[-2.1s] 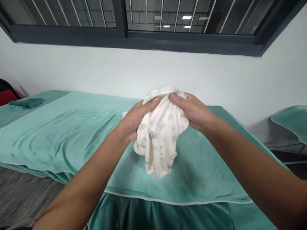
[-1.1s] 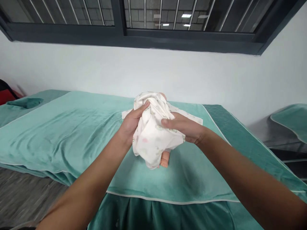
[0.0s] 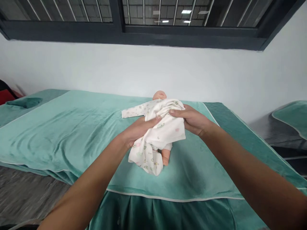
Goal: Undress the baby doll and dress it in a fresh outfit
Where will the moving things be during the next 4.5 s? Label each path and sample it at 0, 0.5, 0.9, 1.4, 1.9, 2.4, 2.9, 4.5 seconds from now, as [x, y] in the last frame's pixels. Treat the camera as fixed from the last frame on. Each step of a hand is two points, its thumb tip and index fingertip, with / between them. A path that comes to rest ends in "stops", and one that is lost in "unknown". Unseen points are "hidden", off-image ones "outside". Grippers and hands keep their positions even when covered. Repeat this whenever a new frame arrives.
white printed baby pants: [158, 134] [157, 161] [159, 170] [162, 163] [162, 139] [156, 139] stops
left hand: [162, 115]/[166, 118] [165, 147]/[168, 144] [166, 155]/[168, 157] [174, 154]/[178, 147] [167, 129]/[167, 126] [155, 126]/[154, 124] [157, 125]/[156, 123] [144, 122]/[152, 124]
right hand: [168, 111]/[161, 108] [165, 149]/[162, 142] [167, 153]/[164, 150] [176, 145]/[173, 143] [177, 128]/[177, 131] [168, 129]/[168, 127] [156, 117]/[156, 119] [155, 124]/[150, 123]

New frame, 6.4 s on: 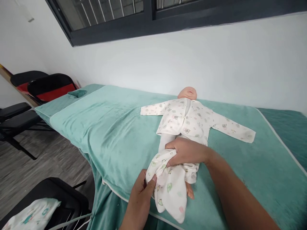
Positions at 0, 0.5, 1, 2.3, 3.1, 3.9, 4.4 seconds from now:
white printed baby pants: [171, 179] [168, 169] [165, 158] [167, 155] [172, 156] stops
white printed baby shirt: [186, 119] [186, 119] [186, 119] [186, 119] [187, 115] [196, 123] [192, 124]
left hand: [157, 172]/[157, 175] [151, 149]/[156, 155] [156, 126]/[153, 137] [158, 123]/[157, 126] [174, 132]/[180, 125] unknown
right hand: [168, 165]/[178, 155] [164, 156]/[169, 153] unknown

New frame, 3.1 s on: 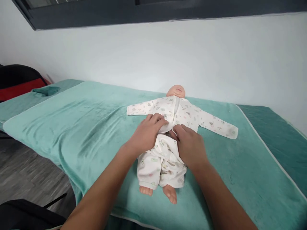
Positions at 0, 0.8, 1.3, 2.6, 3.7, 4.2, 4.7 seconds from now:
white printed baby shirt: [177, 114] [185, 122] [182, 123] [194, 123] stops
right hand: [173, 131]/[175, 138] [234, 149]/[236, 141] [222, 150]/[223, 144] [186, 142]/[191, 153] [184, 145]/[192, 158] [186, 144]/[190, 154] [182, 156]/[185, 157]

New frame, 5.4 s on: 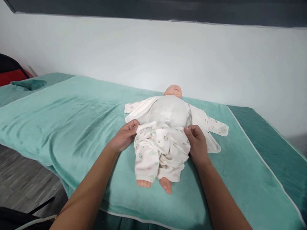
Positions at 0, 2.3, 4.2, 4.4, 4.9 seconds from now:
white printed baby pants: [161, 151] [161, 154] [161, 148] [160, 146] [171, 150]
left hand: [140, 126]/[138, 130] [148, 133]/[147, 129] [152, 137]/[157, 129] [153, 137]/[156, 128] [154, 133]/[154, 128]
right hand: [184, 126]/[187, 131] [193, 94]/[186, 96] [179, 147]/[182, 141] [178, 141]/[183, 141] [198, 125]/[201, 131]

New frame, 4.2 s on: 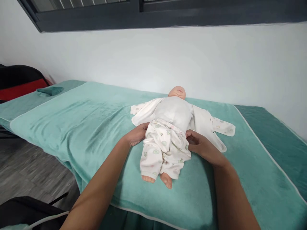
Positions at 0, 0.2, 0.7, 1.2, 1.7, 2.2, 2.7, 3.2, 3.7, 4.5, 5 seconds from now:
white printed baby pants: [165, 147] [163, 145] [174, 149] [173, 151] [171, 145] [171, 144] stops
baby doll: [172, 118] [172, 116] [177, 115] [175, 112] stops
left hand: [156, 136]/[160, 128] [157, 136]/[160, 128] [157, 132]/[158, 127] [158, 125]/[157, 125] [160, 107]/[157, 109] [161, 108]/[163, 111] [160, 105]/[161, 105] [166, 109]/[163, 109] [158, 102]/[154, 106] [165, 111]/[166, 114] [162, 107]/[165, 110]
right hand: [182, 145]/[185, 140] [180, 140]/[185, 140] [201, 124]/[204, 130] [193, 123]/[192, 126] [194, 122]/[191, 125] [191, 117]/[189, 117] [187, 109]/[188, 112] [193, 105]/[191, 109] [188, 107]/[190, 114] [186, 124]/[186, 121] [184, 118]/[183, 112]

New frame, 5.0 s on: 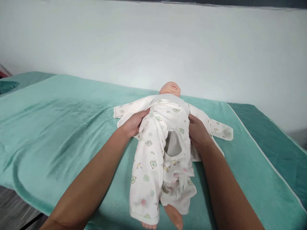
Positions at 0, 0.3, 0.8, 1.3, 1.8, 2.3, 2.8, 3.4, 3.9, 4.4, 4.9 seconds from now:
white printed baby pants: [162, 153] [162, 155] [161, 157] [162, 156] [162, 154] [162, 154] [161, 156] [159, 160] [159, 154] stops
left hand: [152, 109]/[156, 112] [151, 109]/[156, 112] [152, 107]/[159, 110] [152, 109]/[155, 113] [152, 106]/[155, 107] [150, 107]/[153, 109] [152, 106]/[155, 105] [167, 109]/[163, 110] [159, 95]/[155, 97] [155, 99]/[152, 100] [155, 99]/[160, 100]

